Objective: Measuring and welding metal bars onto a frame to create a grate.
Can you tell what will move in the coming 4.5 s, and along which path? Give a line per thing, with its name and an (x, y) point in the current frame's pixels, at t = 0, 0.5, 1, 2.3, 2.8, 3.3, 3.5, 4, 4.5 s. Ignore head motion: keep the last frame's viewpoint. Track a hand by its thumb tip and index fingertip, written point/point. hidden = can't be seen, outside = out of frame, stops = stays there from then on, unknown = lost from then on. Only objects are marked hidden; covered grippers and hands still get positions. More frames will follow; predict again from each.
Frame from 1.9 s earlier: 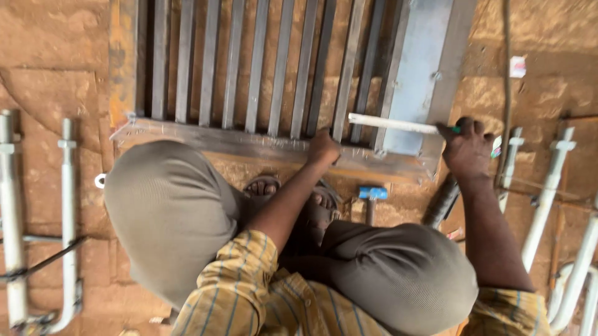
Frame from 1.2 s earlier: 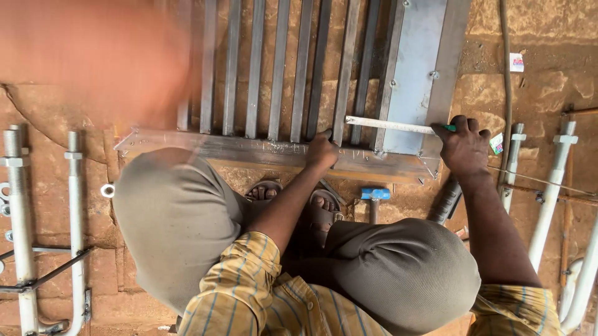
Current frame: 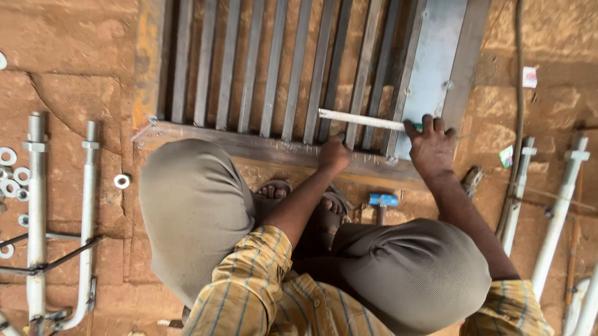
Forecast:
tape measure: (425, 129) (470, 175) hidden hidden hidden hidden hidden hidden hidden
welding electrode holder: (470, 185) (470, 185) (470, 185) (519, 184) (495, 135) (462, 67) (448, 61) (435, 40) (450, 60)
square steel bar: (363, 73) (362, 71) (360, 89) (356, 101) (360, 103) (362, 104) (362, 106) stops
left hand: (347, 148)/(342, 141) (347, 142)/(339, 133) (349, 142)/(346, 136) (358, 108)/(338, 126) (366, 108)/(361, 109) (369, 107)/(352, 97) (368, 109)/(351, 99) (368, 110)/(359, 107) (368, 112)/(358, 110)
right hand: (423, 136)/(410, 123) (452, 177)/(456, 165) (447, 205)/(460, 196) (517, 213)/(542, 206) unknown

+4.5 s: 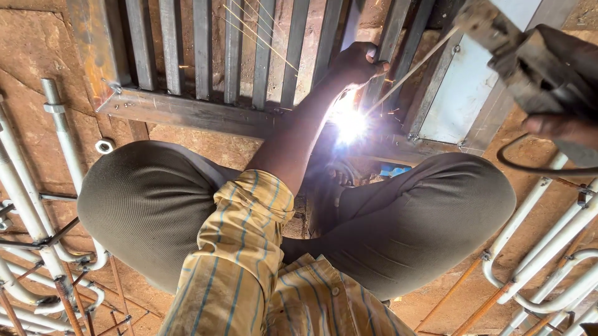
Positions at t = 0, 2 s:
welding electrode holder: (533, 75) (555, 225)
left hand: (389, 68)/(377, 59) (408, 43)/(377, 56)
right hand: (520, 125)/(513, 68) (540, 218)/(553, 208)

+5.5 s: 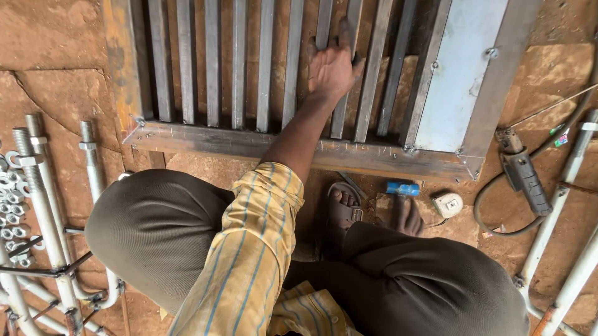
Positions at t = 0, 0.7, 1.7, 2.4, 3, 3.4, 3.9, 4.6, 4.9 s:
tape measure: (448, 204) (448, 204) (430, 168) (460, 139) (397, 136) (401, 135) (383, 133) (361, 128) (376, 134)
square steel bar: (346, 69) (338, 84) (336, 86) (337, 86) (338, 85) (339, 85) (337, 85) (336, 90) (338, 101)
left hand: (361, 61)/(337, 18) (355, 64)/(332, 46) (352, 63)/(331, 36) (352, 63)/(331, 29) (358, 65)/(330, 21) (356, 63)/(332, 20) (355, 63)/(332, 23) (353, 63)/(333, 36) (348, 65)/(341, 53)
right hand: (402, 308)/(428, 303) (433, 227)/(462, 221) (422, 176)/(430, 154) (438, 148)/(429, 136) (405, 147)/(375, 132) (393, 142)/(381, 134) (397, 146)/(363, 130) (372, 136)/(340, 129) (388, 141)/(360, 136)

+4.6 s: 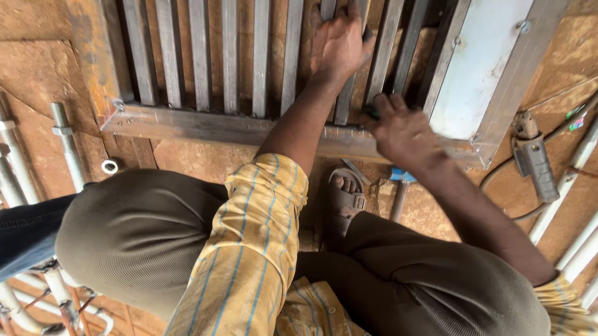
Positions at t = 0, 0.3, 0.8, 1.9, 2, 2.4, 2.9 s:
tape measure: (381, 111) (396, 118) (432, 115) (456, 120) (480, 124) (472, 121) (469, 113)
left hand: (372, 33)/outside (362, 34)/(355, 20) (372, 35)/(348, 23) (372, 31)/outside (372, 31)/outside stops
right hand: (393, 120)/(356, 112) (410, 126)/(377, 119) (424, 127)/(409, 116) (458, 132)/(430, 110) (474, 137)/(446, 115) (463, 131)/(440, 116) (460, 123)/(437, 110)

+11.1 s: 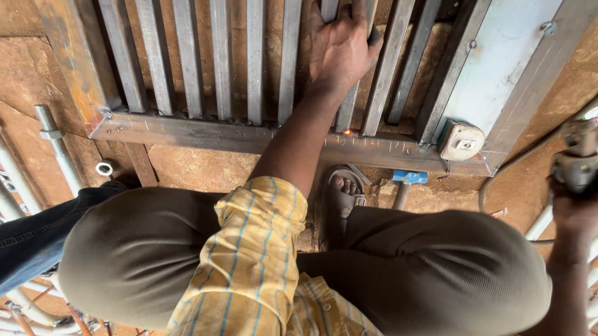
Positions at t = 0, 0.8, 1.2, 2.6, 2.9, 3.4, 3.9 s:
welding electrode holder: (577, 163) (539, 166) (540, 164) (544, 188) stops
square steel bar: (356, 67) outside outside (543, 280) stops
small dark metal spacer: (375, 36) (374, 27) (375, 38) (322, 144) (324, 143) (393, 76) hidden
left hand: (378, 32)/outside (373, 26)/outside (378, 37)/outside (374, 94)/(337, 82) (382, 99)/(336, 73) (446, 32)/(418, 20) (484, 42)/outside
right hand: (546, 180)/(569, 176) (531, 175)/(549, 169) (534, 169)/(554, 166) (374, 225)/(376, 206) (378, 228)/(382, 207) (422, 202)/(436, 181) (437, 157)/(488, 129)

